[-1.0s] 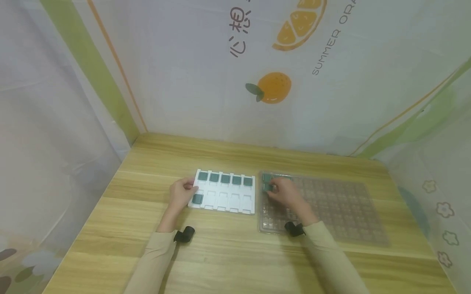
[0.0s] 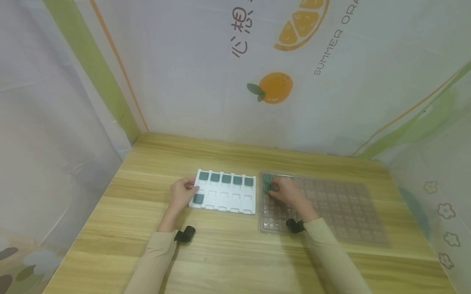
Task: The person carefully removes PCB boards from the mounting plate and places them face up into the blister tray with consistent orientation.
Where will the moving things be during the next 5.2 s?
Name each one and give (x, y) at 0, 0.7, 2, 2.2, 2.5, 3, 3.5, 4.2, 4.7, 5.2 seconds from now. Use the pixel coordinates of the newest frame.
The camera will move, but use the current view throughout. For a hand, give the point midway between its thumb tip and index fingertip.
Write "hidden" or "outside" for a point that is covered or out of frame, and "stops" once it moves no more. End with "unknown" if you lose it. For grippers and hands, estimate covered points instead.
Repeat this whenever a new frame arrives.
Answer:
right hand: (266, 190) (262, 189) (233, 192) (230, 192) (225, 192) (213, 196) (202, 199) stops

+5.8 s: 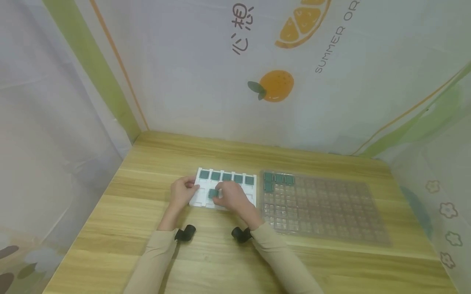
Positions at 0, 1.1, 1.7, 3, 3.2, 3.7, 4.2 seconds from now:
small green square PCB: (213, 194) (237, 191) (248, 191) (276, 186) stops
right hand: (211, 195) (235, 193) (245, 193) (274, 189) stops

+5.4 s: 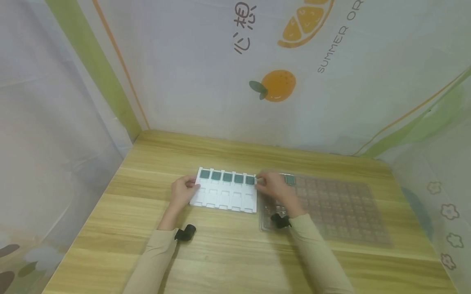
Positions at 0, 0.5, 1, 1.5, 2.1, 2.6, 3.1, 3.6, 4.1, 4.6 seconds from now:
small green square PCB: (250, 180) (250, 180) (250, 180) (251, 180) (251, 180) (257, 179) (266, 180) (277, 182) (284, 185) (291, 188)
right hand: (252, 182) (248, 181) (247, 182) (247, 181) (247, 181) (252, 180) (260, 181) (271, 184) (282, 187) (289, 189)

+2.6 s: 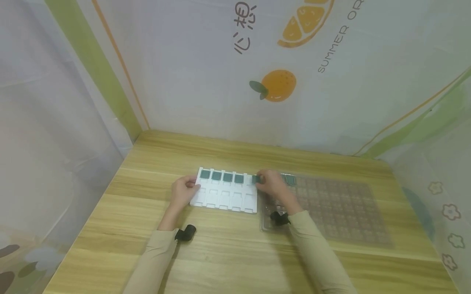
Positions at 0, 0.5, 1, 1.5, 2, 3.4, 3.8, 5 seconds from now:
small green square PCB: (257, 179) (266, 180) (278, 182) (284, 185) (292, 188) (290, 188) hidden hidden
right hand: (253, 181) (260, 181) (272, 184) (282, 188) (289, 190) (284, 188) (274, 185) (260, 181)

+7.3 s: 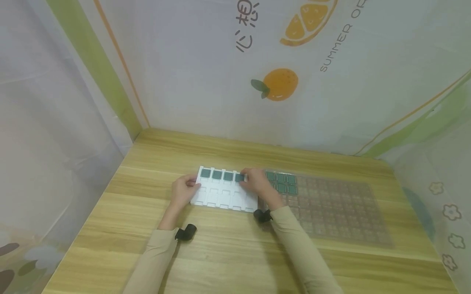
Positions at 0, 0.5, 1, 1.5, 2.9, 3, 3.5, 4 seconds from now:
small green square PCB: (240, 177) (240, 177) (240, 177) (243, 178) (256, 183) (258, 184) (264, 186) (270, 192)
right hand: (237, 179) (237, 179) (237, 179) (240, 180) (253, 185) (254, 186) (260, 188) (266, 193)

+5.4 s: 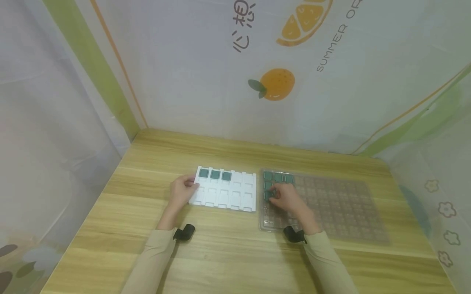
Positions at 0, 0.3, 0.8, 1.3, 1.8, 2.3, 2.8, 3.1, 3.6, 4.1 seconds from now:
right hand: (266, 196) (265, 193) (258, 188) (248, 185) (241, 181) (232, 178) (226, 177) stops

